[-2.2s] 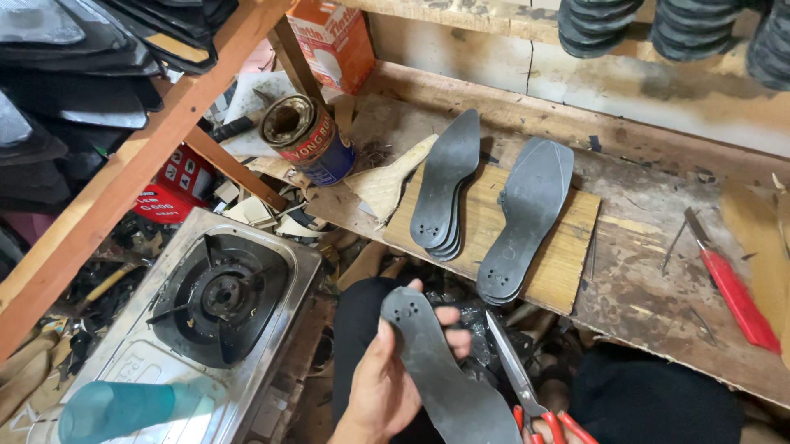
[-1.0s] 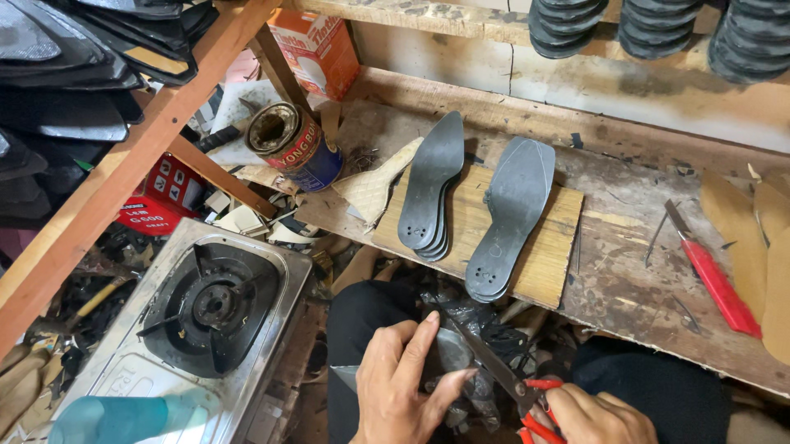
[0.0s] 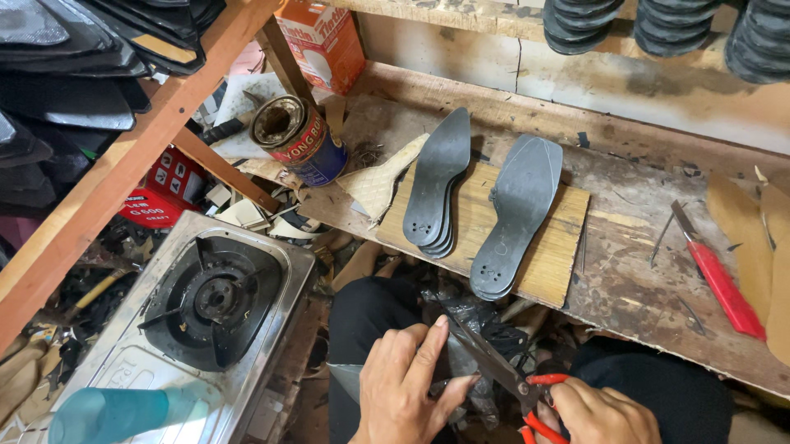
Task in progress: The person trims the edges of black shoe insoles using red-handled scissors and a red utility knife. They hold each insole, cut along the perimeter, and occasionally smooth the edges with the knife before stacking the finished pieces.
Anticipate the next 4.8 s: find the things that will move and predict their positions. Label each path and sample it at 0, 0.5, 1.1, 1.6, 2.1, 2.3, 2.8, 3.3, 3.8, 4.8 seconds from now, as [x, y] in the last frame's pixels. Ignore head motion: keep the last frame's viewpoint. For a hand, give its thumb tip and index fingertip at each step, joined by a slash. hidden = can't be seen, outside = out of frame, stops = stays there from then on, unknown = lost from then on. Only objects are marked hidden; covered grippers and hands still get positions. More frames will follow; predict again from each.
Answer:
red-handled scissors: [521, 388] [617, 291] [640, 277] stops
red utility knife: [717, 275] [717, 275] [712, 257] [640, 322] [546, 369] [551, 370] [751, 269] [510, 349] [556, 295] [594, 360]
black shoe insole: [413, 380] [427, 389] [460, 404] [458, 389] [465, 394] [467, 394] [458, 398] [468, 362] [519, 392] [493, 382]
left hand: [470, 382]/[440, 316] [410, 327]/[456, 343] [461, 410]/[478, 374] [465, 383]/[477, 378] [476, 398]/[489, 381] [475, 398]/[488, 389] [455, 387]/[472, 369] [471, 349]/[485, 333] [530, 414]/[518, 371] [459, 412]/[495, 395]
right hand: [546, 412]/[552, 390] [612, 320]/[650, 322] [712, 273]/[738, 264] [628, 346]/[633, 302] [564, 412]/[542, 370] [564, 410]/[543, 367] [679, 302]/[698, 259] [527, 385]/[524, 349] [560, 325]/[569, 294] [580, 377]/[591, 333]

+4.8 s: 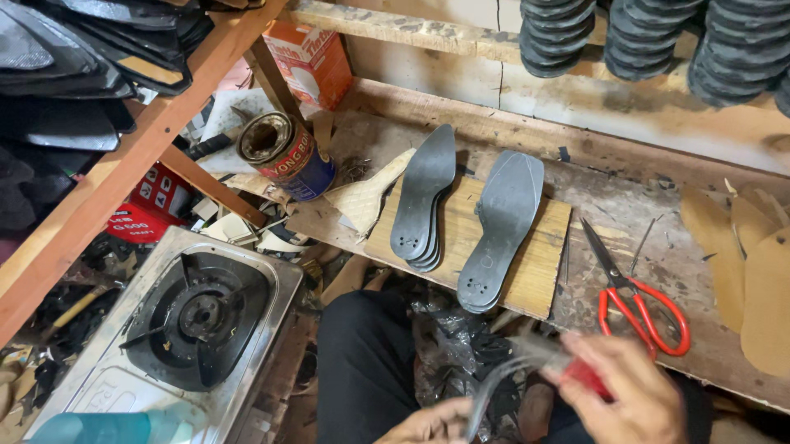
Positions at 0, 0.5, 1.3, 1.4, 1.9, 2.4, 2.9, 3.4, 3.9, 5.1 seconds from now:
red utility knife: [578, 372] [511, 436] [522, 429] [526, 420] [531, 390] [532, 379] [536, 368] [550, 360] [559, 349] [521, 391]
black shoe insole: [484, 395] [461, 341] [469, 355] [472, 359] [473, 368] [471, 371] [472, 371] [476, 367] [481, 364] [425, 369]
left hand: [450, 426]/[486, 407] [454, 361]/[458, 323] [465, 377]/[470, 338] [465, 380]/[471, 340] [466, 394]/[478, 355] [461, 395]/[477, 365] [459, 386]/[480, 361] [469, 377]/[486, 346] [469, 375]/[485, 347] [405, 329]/[417, 307]
right hand: [569, 387]/[577, 342] [501, 430]/[497, 413] [510, 427]/[506, 402] [514, 426]/[509, 400] [517, 403]/[513, 370] [516, 391]/[514, 358] [517, 380]/[517, 346] [533, 371]/[531, 337] [539, 364]/[540, 332] [504, 411]/[500, 380]

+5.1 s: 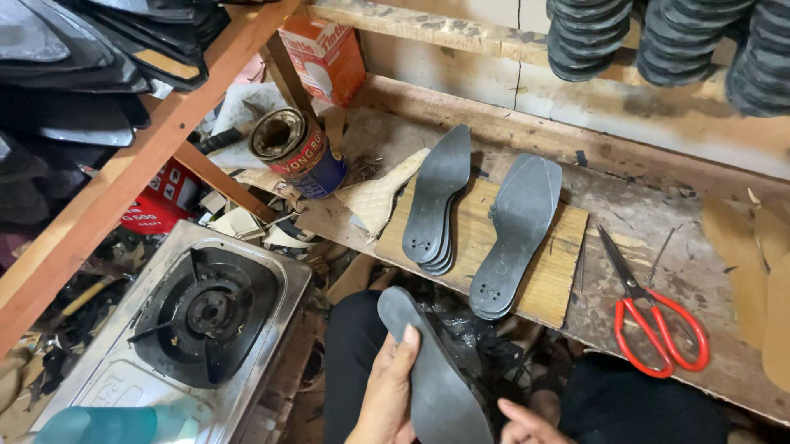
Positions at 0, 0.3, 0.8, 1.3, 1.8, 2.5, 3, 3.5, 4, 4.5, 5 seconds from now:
red utility knife: [528, 398] [520, 406] [508, 402] [509, 393] [566, 330] [534, 381] [567, 415] [582, 393] [564, 423] [679, 282] [656, 288]
black shoe insole: [432, 372] [440, 367] [454, 357] [467, 364] [490, 379] [492, 389] [493, 392] [506, 395] [479, 383] [387, 324] [439, 183]
left hand: [412, 331]/[425, 309] [437, 331]/[447, 302] [441, 313]/[441, 276] [457, 325]/[460, 286] [484, 366]/[485, 335] [485, 377]/[497, 341] [486, 382]/[493, 338] [494, 399]/[504, 352] [471, 373]/[481, 340] [400, 333]/[394, 306] [409, 230]/[416, 209]
right hand: [509, 416]/[505, 384] [519, 412]/[510, 365] [503, 413]/[494, 374] [505, 399]/[497, 367] [556, 350]/[550, 317] [534, 386]/[528, 352] [527, 420]/[531, 355] [540, 386]/[545, 339] [513, 408]/[518, 348] [661, 276]/[680, 251] [647, 292]/[662, 264]

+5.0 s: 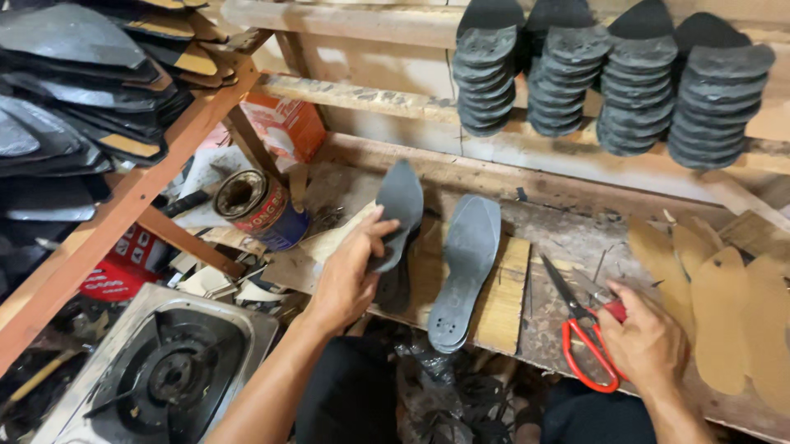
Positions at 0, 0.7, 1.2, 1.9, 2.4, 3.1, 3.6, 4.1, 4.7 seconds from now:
red-handled scissors: [579, 317] [579, 317] [579, 317] [579, 317] [579, 317] [579, 317] [580, 315] [580, 312] [530, 396]
red utility knife: [611, 307] [608, 304] [612, 304] [614, 303] [618, 303] [642, 297] [624, 327] stops
black shoe insole: [464, 271] [464, 271] [464, 271] [464, 271] [466, 268] [426, 280] [407, 354] [420, 386] [419, 395]
left hand: [372, 274]/[376, 253] [419, 284]/[395, 240] [401, 273]/[374, 246] [398, 297]/[375, 246] [474, 305]/[449, 265] [428, 352]/[409, 303] [428, 374]/[409, 333] [414, 363]/[412, 341] [408, 372]/[406, 346]
right hand: [604, 311]/[612, 284] [603, 312]/[611, 288] [601, 312]/[609, 289] [595, 313]/[604, 289] [587, 308]/[602, 287] [611, 295]/[630, 278] [592, 348]/[602, 321] [592, 349]/[605, 315] [515, 440]/[519, 412]

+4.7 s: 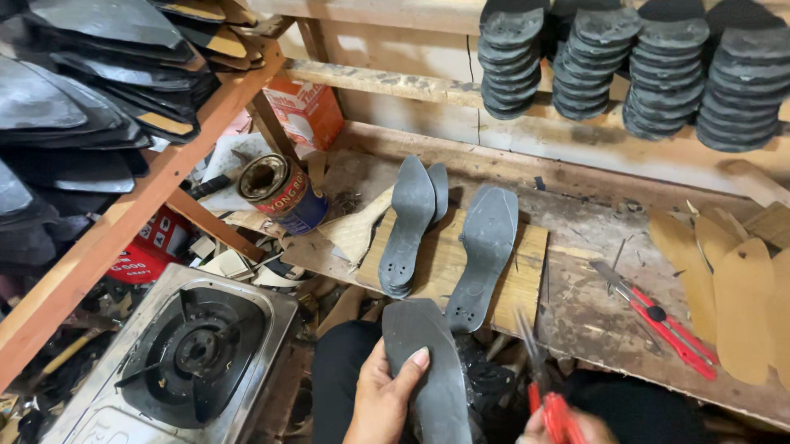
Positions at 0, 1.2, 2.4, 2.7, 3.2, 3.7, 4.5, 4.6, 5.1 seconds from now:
red-handled scissors: [543, 382] [506, 437] [498, 434] stops
black shoe insole: [433, 376] [454, 389] [449, 403] [448, 404] [449, 408] [452, 408] [451, 415] [451, 416] [454, 421]
left hand: [422, 355]/[420, 330] [444, 371]/[438, 340] [440, 369]/[439, 351] [439, 369]/[440, 350] [445, 378]/[447, 355] [450, 381]/[449, 356] [452, 376]/[457, 368] [452, 378]/[457, 370] [455, 388]/[463, 371]
right hand: [526, 428]/[530, 401] outside outside outside outside outside outside outside outside

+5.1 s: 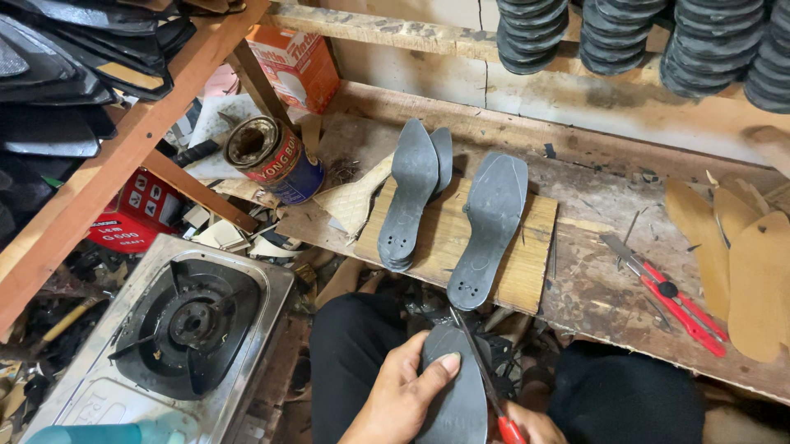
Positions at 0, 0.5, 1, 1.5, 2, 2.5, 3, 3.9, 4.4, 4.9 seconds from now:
red-handled scissors: [495, 398] [492, 400] [493, 403] [497, 405] [502, 403] [513, 411] [516, 379] [500, 387] [505, 399] [501, 401]
black shoe insole: [453, 393] [452, 395] [447, 396] [448, 400] [445, 403] [434, 412] [367, 339] [368, 321] stops
left hand: [455, 362]/[463, 344] [453, 365]/[461, 349] [451, 366]/[461, 354] [456, 374]/[467, 363] [456, 383]/[468, 376] [451, 398]/[464, 389] [445, 363]/[458, 322] [448, 339]/[442, 317] [443, 345]/[440, 321] [448, 354]/[446, 333]
right hand: [487, 419]/[485, 414] [486, 420]/[483, 412] [489, 427]/[485, 418] [495, 435]/[485, 424] [508, 439]/[507, 439] [531, 442]/outside [517, 417]/[520, 425] [490, 433]/[493, 428] [514, 435]/[508, 433] [506, 435]/[502, 433]

